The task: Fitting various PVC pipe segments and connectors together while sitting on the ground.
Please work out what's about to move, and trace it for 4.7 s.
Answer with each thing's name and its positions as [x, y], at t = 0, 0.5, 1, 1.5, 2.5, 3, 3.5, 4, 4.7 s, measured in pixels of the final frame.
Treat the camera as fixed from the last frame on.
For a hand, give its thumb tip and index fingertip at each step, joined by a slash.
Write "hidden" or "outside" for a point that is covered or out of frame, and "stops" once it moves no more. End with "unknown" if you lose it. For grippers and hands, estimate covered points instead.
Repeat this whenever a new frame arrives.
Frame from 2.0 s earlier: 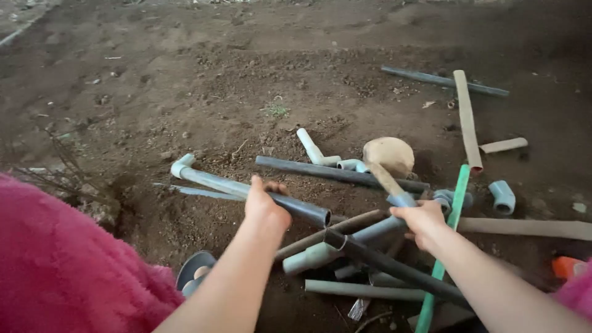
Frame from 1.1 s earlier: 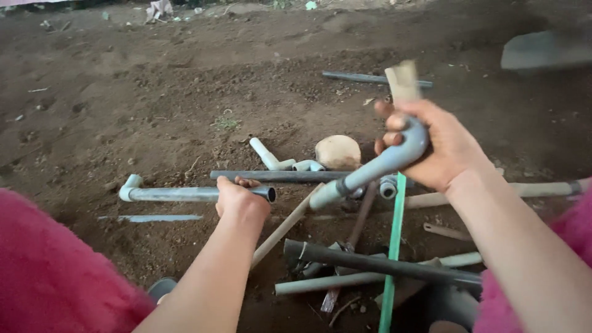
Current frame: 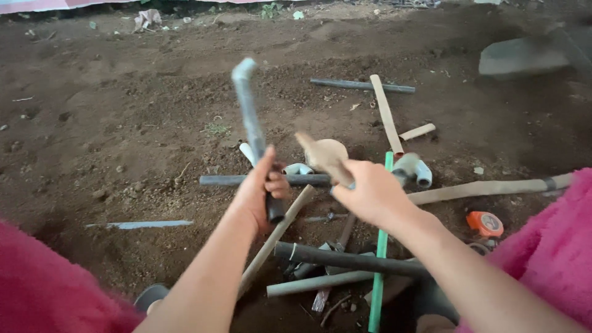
long gray PVC pipe with elbow: [256, 139] [171, 187] [187, 184] [165, 177] [199, 193] [196, 193] [217, 191] [224, 192] [226, 190]
short tan hose piece: [324, 160] [269, 209] [272, 209] [250, 187] [279, 211] [291, 212] [296, 220] [302, 207] [307, 205]
short gray elbow pipe with pale coupling: [403, 169] [363, 204] [376, 195] [377, 183] [173, 127] stops
left hand: [268, 144]/[276, 166] [201, 177]/[199, 172] [231, 181]/[233, 174] [194, 172]/[198, 168] [241, 189]/[252, 193] [238, 189]/[244, 186] [262, 190]/[275, 189] [270, 190]/[284, 190] [272, 186]/[293, 180]
right hand: [336, 186]/[339, 181] [277, 232]/[278, 201] [283, 228]/[289, 207] [307, 195]/[310, 188] [274, 222]/[281, 213] [289, 223]/[290, 215] [299, 234]/[304, 227] [299, 212]/[304, 214] [304, 213]/[306, 219]

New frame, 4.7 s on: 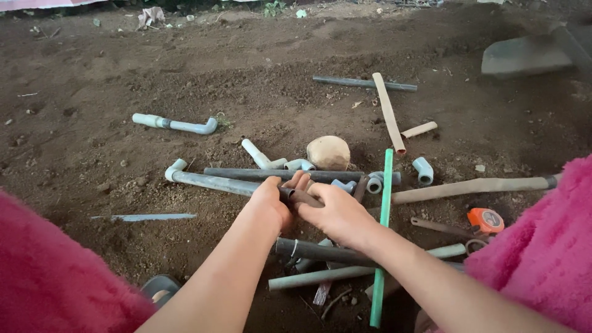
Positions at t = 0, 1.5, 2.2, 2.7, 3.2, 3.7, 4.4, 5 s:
long gray PVC pipe with elbow: [227, 185] [220, 187] [223, 189] [208, 195] [207, 200] [196, 201] [178, 237] [188, 190]
short tan hose piece: [306, 199] [297, 212] [287, 219] [274, 231] [271, 236] [270, 238] [296, 219] [310, 226]
left hand: [272, 182]/[293, 176] [271, 188]/[272, 186] [274, 203]/[280, 198] [218, 187]/[218, 190] [224, 196]/[221, 198] [211, 194]/[208, 196] [226, 206]/[238, 206] [232, 203]/[243, 205]
right hand: [303, 207]/[305, 213] [306, 227]/[319, 228] [280, 230]/[294, 238] [274, 247]/[289, 244] [263, 247]/[282, 259] [258, 229]/[257, 248] [290, 241]/[310, 238] [305, 241]/[330, 230]

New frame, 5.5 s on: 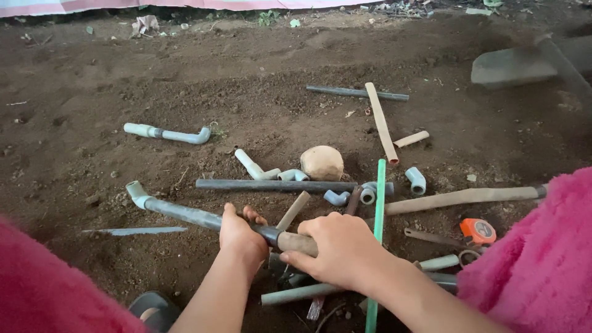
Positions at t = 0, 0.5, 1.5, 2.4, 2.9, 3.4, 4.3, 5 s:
long gray PVC pipe with elbow: [199, 217] [200, 215] [211, 218] [215, 211] [213, 211] [213, 210] [146, 211] [130, 219]
short tan hose piece: [298, 244] [295, 244] [306, 269] [298, 259] [295, 259] [292, 254] [270, 210] [263, 206]
black pipe with brown hose attached: [441, 280] [441, 280] [441, 280] [441, 280] [441, 280] [441, 280] [342, 270] [405, 235]
left hand: [224, 205]/[238, 210] [237, 209]/[233, 217] [244, 220]/[244, 223] [244, 207]/[238, 216] [241, 208]/[235, 216] [240, 205]/[239, 211] [228, 194]/[230, 197] [217, 193]/[221, 203]
right hand: [288, 259]/[314, 255] [284, 258]/[292, 257] [288, 258]/[289, 280] [284, 241]/[267, 262] [279, 242]/[273, 257] [276, 237]/[270, 251] [348, 261]/[337, 276] [390, 217]/[384, 212]

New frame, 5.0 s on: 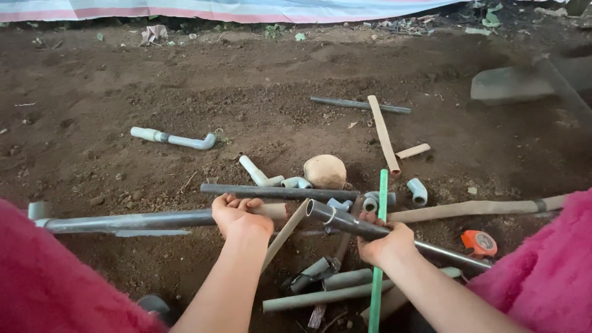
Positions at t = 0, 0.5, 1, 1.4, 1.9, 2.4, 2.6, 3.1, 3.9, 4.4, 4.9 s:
long gray PVC pipe with elbow: [139, 221] [137, 225] [145, 227] [144, 224] [127, 214] [145, 216] [136, 210] [134, 205] [159, 209] [173, 215] [154, 212]
short tan hose piece: [268, 212] [272, 216] [275, 220] [272, 221] [245, 210] [246, 227] [238, 213] [230, 198] [255, 216] [273, 228] [248, 219]
black pipe with brown hose attached: [407, 243] [409, 245] [433, 222] [438, 221] [409, 205] [386, 138] [318, 113] [252, 186] [311, 213] [304, 228] [354, 221]
left hand: [224, 198]/[227, 207] [229, 204]/[229, 212] [233, 208]/[235, 214] [229, 208]/[228, 216] [210, 197]/[210, 207] [215, 210]/[216, 210] [202, 193]/[212, 191] [189, 172]/[202, 175] [218, 185]/[225, 186] [244, 188]/[255, 200] [211, 186]/[218, 187]
right hand: [391, 227]/[385, 221] [382, 229]/[377, 228] [391, 203]/[385, 208] [386, 196]/[378, 203] [368, 164]/[354, 176] [337, 202]/[344, 209] [344, 217]/[349, 216] [357, 237]/[355, 223] [380, 241]/[367, 223] [341, 257]/[342, 241] [419, 247]/[408, 229]

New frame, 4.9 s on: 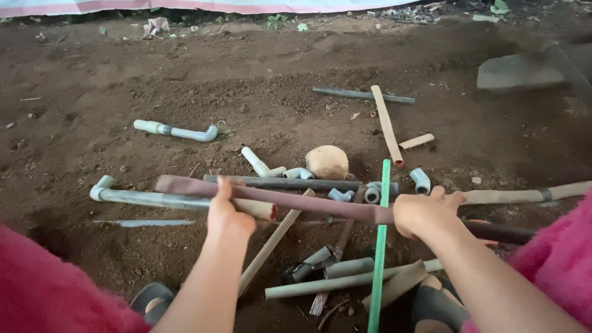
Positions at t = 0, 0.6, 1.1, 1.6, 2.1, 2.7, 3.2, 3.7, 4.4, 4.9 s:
long gray PVC pipe with elbow: [162, 201] [187, 203] [138, 215] [169, 209] [133, 212] [141, 211] [164, 207] [168, 206] [168, 192] [199, 201]
short tan hose piece: [254, 209] [287, 219] [264, 219] [280, 219] [258, 208] [259, 213] [266, 212] [265, 222] [264, 194] [299, 216]
black pipe with brown hose attached: [361, 212] [351, 231] [325, 244] [337, 246] [349, 231] [385, 251] [397, 250] [405, 264] [343, 269] [343, 269]
left hand: [217, 176]/[225, 178] [231, 186]/[260, 183] [198, 201]/[219, 210] [222, 198]/[239, 208] [199, 197]/[213, 205] [206, 199]/[215, 210] [219, 198]/[226, 207] [215, 205]/[233, 207] [221, 183]/[234, 177] [273, 202]/[278, 195]
right hand: [426, 238]/[415, 221] [346, 245]/[331, 229] [335, 260]/[334, 254] [303, 239]/[300, 238] [294, 223]/[296, 220] [288, 223]/[295, 228] [290, 225]/[297, 230] [295, 241]/[300, 235] [281, 204]/[287, 204] [297, 214]/[302, 220]

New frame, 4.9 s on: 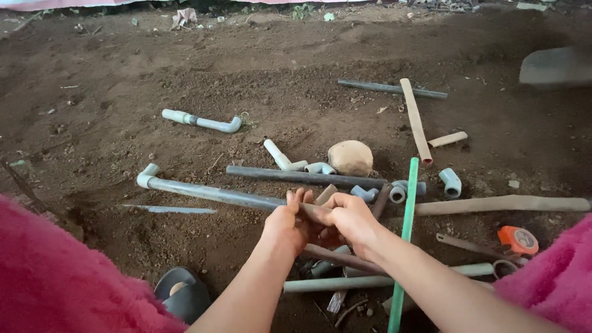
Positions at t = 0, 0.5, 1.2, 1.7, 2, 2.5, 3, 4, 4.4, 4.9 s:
long gray PVC pipe with elbow: [217, 194] [215, 195] [216, 197] [219, 195] [229, 183] [232, 185] [227, 194] [228, 195] [234, 194] [236, 194]
short tan hose piece: [316, 213] [313, 214] [315, 219] [316, 221] [314, 211] [317, 215] [314, 232] [310, 233] [317, 231] [314, 236]
left hand: [290, 197]/[296, 191] [279, 196]/[292, 194] [297, 203]/[300, 198] [300, 202]/[305, 198] [297, 197]/[314, 189] [306, 194]/[315, 197] [299, 216]/[312, 213] [287, 217]/[300, 215] [302, 213]/[309, 215] [295, 217]/[303, 219]
right hand: [315, 211]/[319, 217] [311, 217]/[315, 224] [315, 212]/[322, 226] [315, 216]/[322, 227] [322, 206]/[329, 208] [319, 209]/[323, 207] [315, 226]/[320, 234] [311, 216]/[299, 230] [322, 219]/[319, 239] [316, 230]/[306, 226]

